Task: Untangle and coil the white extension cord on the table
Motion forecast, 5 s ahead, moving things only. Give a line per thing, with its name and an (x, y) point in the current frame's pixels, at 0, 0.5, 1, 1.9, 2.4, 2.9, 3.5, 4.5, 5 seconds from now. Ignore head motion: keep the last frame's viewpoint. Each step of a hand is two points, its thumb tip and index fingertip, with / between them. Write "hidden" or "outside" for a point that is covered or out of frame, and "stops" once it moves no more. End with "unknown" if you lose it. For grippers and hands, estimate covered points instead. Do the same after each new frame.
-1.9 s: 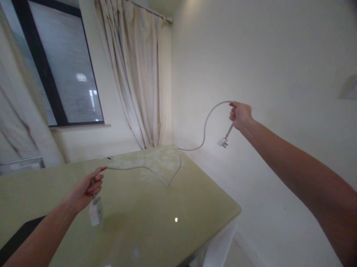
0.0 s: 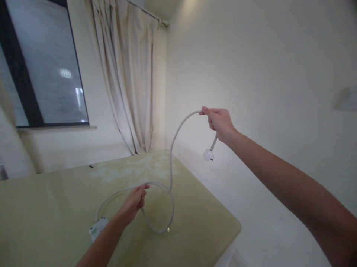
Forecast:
white extension cord: (166, 191) (151, 199) (147, 192) (140, 211) (140, 216) (126, 241) (132, 204) (124, 204) (129, 205)
left hand: (149, 181)/(149, 186) (131, 190)/(131, 186) (109, 193)/(111, 178) (111, 221)/(109, 219) (106, 222)/(109, 223) (96, 222)/(97, 242) (109, 235)/(96, 263) (108, 238)/(108, 241) (109, 227)/(111, 223)
right hand: (202, 106)/(201, 114) (193, 129)/(191, 135) (204, 136)/(200, 141) (197, 194)/(199, 189) (201, 175)/(194, 184) (177, 196)/(181, 191) (181, 156)/(180, 157) (171, 166)/(166, 178) (187, 168)/(177, 181)

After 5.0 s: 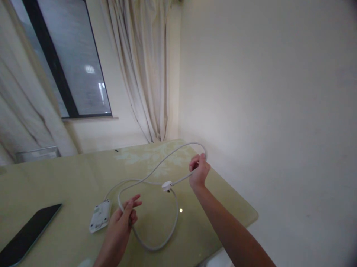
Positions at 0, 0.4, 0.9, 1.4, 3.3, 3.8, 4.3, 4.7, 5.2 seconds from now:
white extension cord: (150, 183) (152, 186) (156, 196) (165, 200) (136, 145) (145, 145) (154, 153) (155, 146) (161, 154)
left hand: (135, 198)/(135, 196) (135, 201)/(131, 190) (141, 204)/(139, 194) (155, 204)/(164, 196) unknown
right hand: (202, 155)/(192, 167) (209, 165)/(205, 178) (220, 185)/(220, 189) (202, 213)/(201, 205) (170, 135)/(171, 138) (202, 128)/(202, 131) (171, 142)/(177, 137) (160, 131)/(167, 124) (159, 132)/(160, 128)

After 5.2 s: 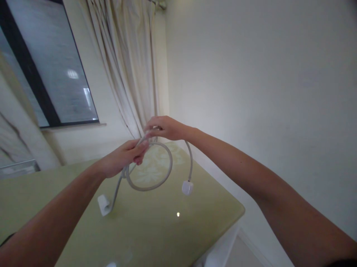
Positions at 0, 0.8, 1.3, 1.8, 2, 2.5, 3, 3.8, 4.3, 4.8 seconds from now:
white extension cord: (148, 159) (145, 150) (156, 132) (156, 137) (151, 147) (151, 148) (147, 148) (158, 155) (159, 171) (171, 167)
left hand: (151, 143)/(142, 156) (141, 156)/(142, 159) (153, 189)/(149, 192) (146, 177)/(145, 181) (157, 167)/(163, 165) (159, 165)/(162, 158) (161, 149)/(165, 155) (155, 171)/(167, 168) (156, 171)/(154, 172) unknown
right hand: (145, 137)/(146, 133) (154, 124)/(158, 130) (173, 96)/(179, 112) (180, 111)/(181, 124) (165, 124)/(167, 135) (166, 134)/(165, 143) (161, 142)/(161, 149) (168, 137)/(168, 141) (175, 159)/(172, 162) (172, 163)/(178, 159)

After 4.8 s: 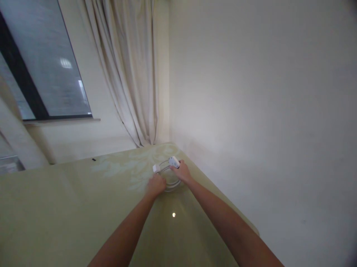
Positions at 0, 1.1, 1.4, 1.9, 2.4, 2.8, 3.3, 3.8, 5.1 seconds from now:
white extension cord: (168, 174) (172, 170) (176, 173) (177, 167) (176, 168) (176, 168) (176, 168) (176, 168) (163, 162)
right hand: (170, 167)/(177, 163) (170, 184)/(171, 174) (166, 193)/(169, 177) (168, 178)/(171, 173) (119, 257)/(119, 221) (122, 256)/(119, 221) (130, 244)/(124, 226) (166, 185)/(168, 170) (167, 156)/(167, 162)

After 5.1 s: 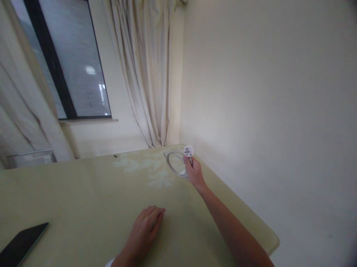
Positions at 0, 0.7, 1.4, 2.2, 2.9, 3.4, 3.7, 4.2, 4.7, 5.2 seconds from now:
white extension cord: (180, 162) (154, 164) (157, 172) (147, 165) (154, 183) (144, 172) (143, 182) (145, 198) (155, 176) (165, 172)
left hand: (162, 214)/(166, 212) (130, 165)/(121, 157) (135, 159)/(139, 156) (128, 154)/(133, 156) (144, 165)/(146, 159) (117, 156)/(116, 163) (120, 156)/(125, 159) (142, 172)/(148, 170) (122, 159)/(124, 161) (132, 167)/(131, 168)
right hand: (184, 157)/(183, 162) (170, 139)/(163, 154) (175, 139)/(172, 149) (169, 143)/(167, 152) (157, 152)/(154, 163) (204, 132)/(200, 139) (162, 148)/(156, 154) (159, 148)/(149, 151) (192, 133)/(189, 137) (194, 132)/(190, 138)

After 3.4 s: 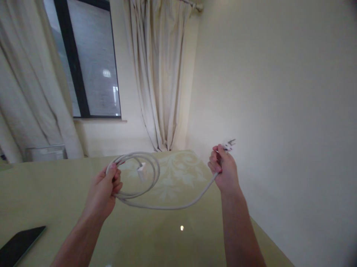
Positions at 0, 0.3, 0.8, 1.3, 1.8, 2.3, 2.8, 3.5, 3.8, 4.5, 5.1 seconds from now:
white extension cord: (150, 183) (148, 194) (149, 215) (161, 189) (172, 184) (180, 191) (176, 185) (170, 191) (173, 192) (174, 186) (191, 190)
left hand: (122, 162)/(121, 169) (126, 163)/(130, 166) (147, 185)/(153, 181) (127, 165)/(129, 167) (137, 174)/(135, 175) (154, 186)/(154, 181) (154, 183)/(157, 182) (145, 185)/(140, 175) (152, 201)/(150, 195) (141, 169)/(140, 170) (125, 172)/(123, 167)
right hand: (219, 144)/(214, 150) (170, 157)/(164, 162) (167, 156)/(156, 159) (205, 143)/(201, 148) (208, 142)/(202, 148) (208, 143)/(199, 148) (216, 142)/(206, 147) (207, 144)/(198, 152) (204, 145)/(193, 152) (197, 149)/(191, 154) (285, 146)/(269, 152)

